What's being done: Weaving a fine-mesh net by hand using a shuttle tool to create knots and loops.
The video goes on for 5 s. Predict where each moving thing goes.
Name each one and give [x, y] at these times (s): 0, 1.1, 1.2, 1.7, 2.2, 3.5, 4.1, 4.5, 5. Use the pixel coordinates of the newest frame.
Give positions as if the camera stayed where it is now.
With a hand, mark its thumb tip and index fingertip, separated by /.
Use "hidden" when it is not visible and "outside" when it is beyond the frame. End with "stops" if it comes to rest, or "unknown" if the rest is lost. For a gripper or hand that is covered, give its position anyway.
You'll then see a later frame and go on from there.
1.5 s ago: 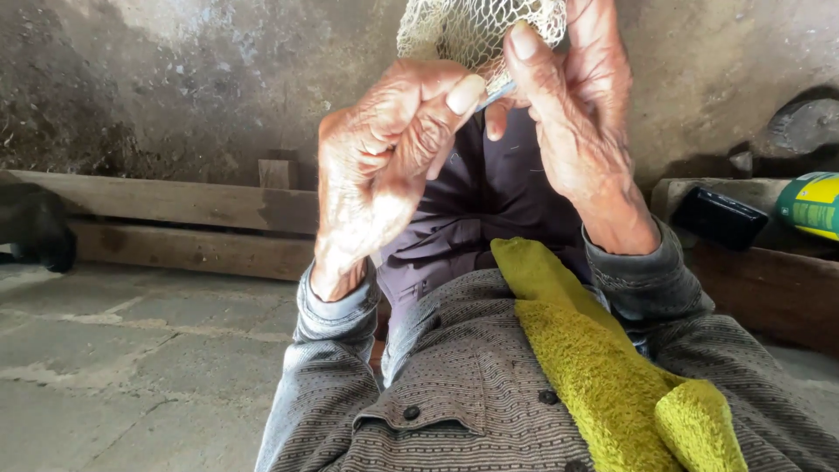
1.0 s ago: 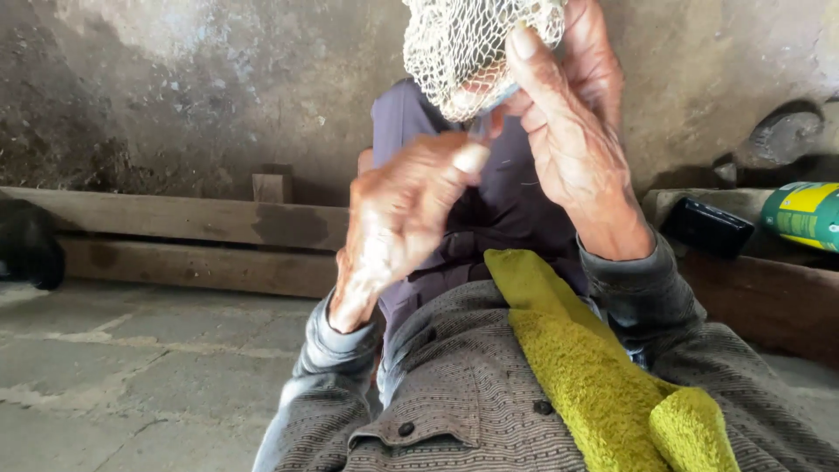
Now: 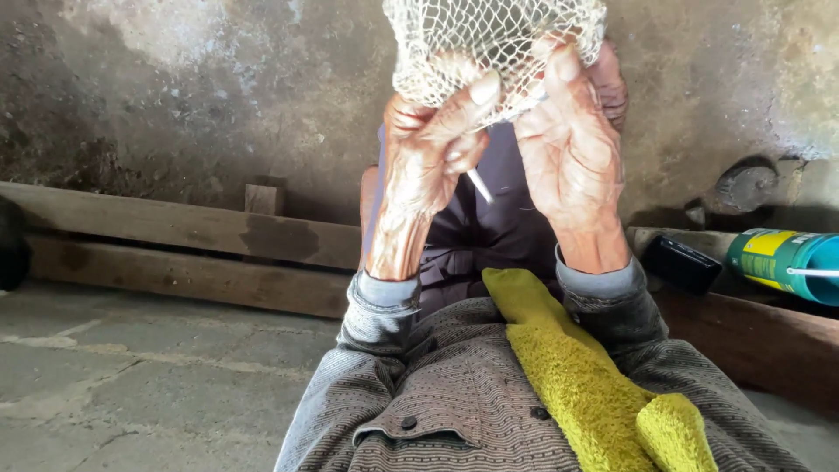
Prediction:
white mesh net: [493, 52] [469, 75] [470, 74] [487, 76] [491, 83] [506, 88] [507, 102] [511, 93] [506, 101]
netting shuttle with orange tip: [477, 182] [478, 170] [477, 172] [462, 190] [446, 207] [490, 316] [473, 305] [453, 280] [473, 289]
small blue-gray mesh gauge stick: hidden [496, 127] [499, 124] [483, 123] [489, 146] [515, 140] [515, 154] hidden hidden
left hand: [489, 97]/[487, 105] [470, 76]/[477, 85] [471, 77]/[472, 99] [471, 152]/[459, 163] [455, 135]/[462, 141] [483, 217]/[484, 222] [444, 202]/[454, 202] [426, 181]/[446, 188] [445, 202]/[458, 204]
right hand: [565, 78]/[598, 46] [513, 89]/[517, 70] [515, 85]/[520, 67] [498, 90]/[512, 80] [498, 108]/[519, 106] [542, 106]/[546, 110] [542, 117]/[550, 133] [533, 128]/[581, 69] [537, 144]/[567, 97]

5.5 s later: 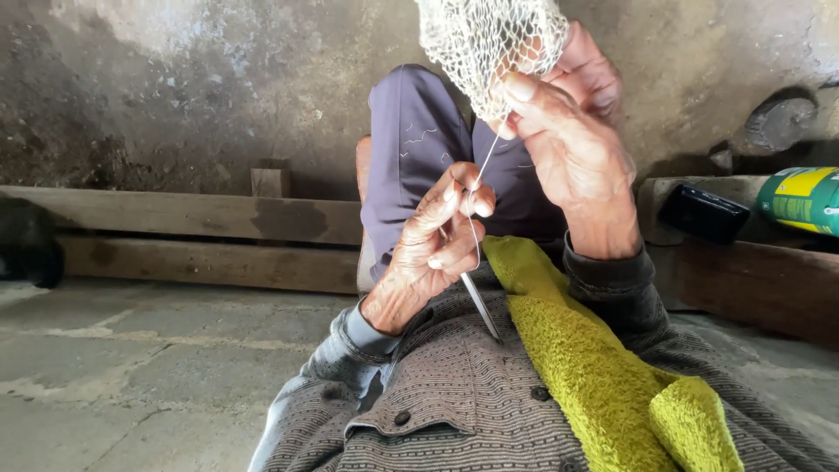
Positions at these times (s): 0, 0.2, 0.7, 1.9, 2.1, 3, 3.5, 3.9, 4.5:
white mesh net: [488, 47] [504, 48] [506, 41] [496, 27] [498, 26] [480, 31] [472, 34] [485, 27] [484, 28]
netting shuttle with orange tip: [472, 291] [465, 285] [460, 295] [401, 208] [388, 203] [386, 184] [384, 186] [420, 187] [441, 180]
left hand: [454, 191]/[470, 193] [443, 186]/[460, 185] [410, 181]/[449, 194] [396, 166]/[436, 177] [371, 159]/[416, 168] [375, 138]/[416, 151] [365, 131]/[409, 150] [392, 133]/[419, 141] [411, 132]/[445, 126]
right hand: [509, 85]/[518, 60] [519, 77]/[542, 67] [517, 65]/[562, 49] [475, 102]/[496, 74] [500, 85]/[511, 72] [553, 53]/[539, 69] [483, 113]/[514, 56] [515, 83]/[514, 69] [526, 71]/[519, 67]

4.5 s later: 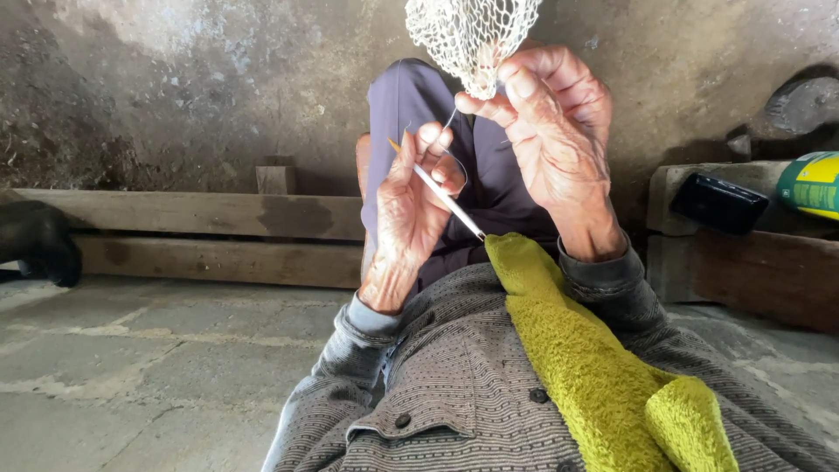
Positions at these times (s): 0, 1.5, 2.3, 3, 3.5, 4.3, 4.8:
white mesh net: [469, 37] [468, 30] [482, 19] [478, 23] [470, 28] stops
netting shuttle with orange tip: [435, 187] [403, 81] [418, 79] [413, 148] [533, 231] [442, 114] [453, 101]
small blue-gray mesh gauge stick: hidden [491, 87] [501, 75] [497, 68] stops
left hand: [403, 140]/[438, 132] [458, 52]/[445, 69] [455, 48]/[446, 80] [410, 168]/[417, 159] [537, 239]/[544, 217] [445, 126]/[451, 100] [453, 117]/[453, 95]
right hand: [515, 80]/[508, 75] [533, 72]/[518, 20] [536, 40]/[541, 27] [517, 29]/[539, 32] [517, 24]/[533, 31] [518, 20]/[530, 35] [522, 20]/[535, 39]

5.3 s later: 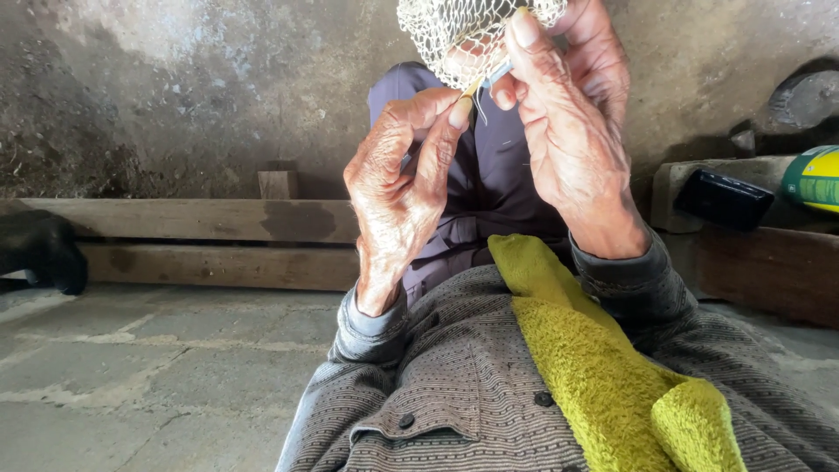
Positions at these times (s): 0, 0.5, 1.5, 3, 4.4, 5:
white mesh net: [469, 34] [464, 35] [467, 34] [448, 20] [435, 48] [434, 51]
netting shuttle with orange tip: [465, 96] [461, 92] [478, 94] [453, 102] [511, 249] [443, 180]
left hand: [459, 117]/[456, 99] [457, 112]/[453, 95] [467, 112]/[469, 99] [474, 100]/[470, 62] [569, 325]/[567, 326] [445, 188]/[437, 171]
right hand: [522, 28]/[529, 36] [513, 27]/[525, 35] [509, 40]/[524, 41] [487, 56]/[505, 64] [464, 70]/[498, 81] [464, 65]/[491, 75]

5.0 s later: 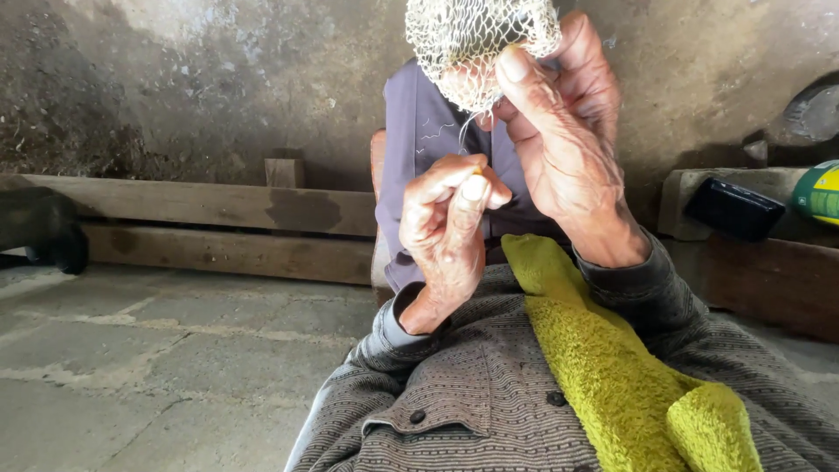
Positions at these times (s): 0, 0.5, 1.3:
white mesh net: [477, 45] [486, 43] [495, 40]
netting shuttle with orange tip: [477, 177] [489, 153] [446, 121]
left hand: [478, 186]/[472, 168] [486, 170]/[454, 150] [445, 140]/[452, 93]
right hand: [508, 61]/[534, 71] [523, 50]/[532, 45] [532, 49]/[537, 39]

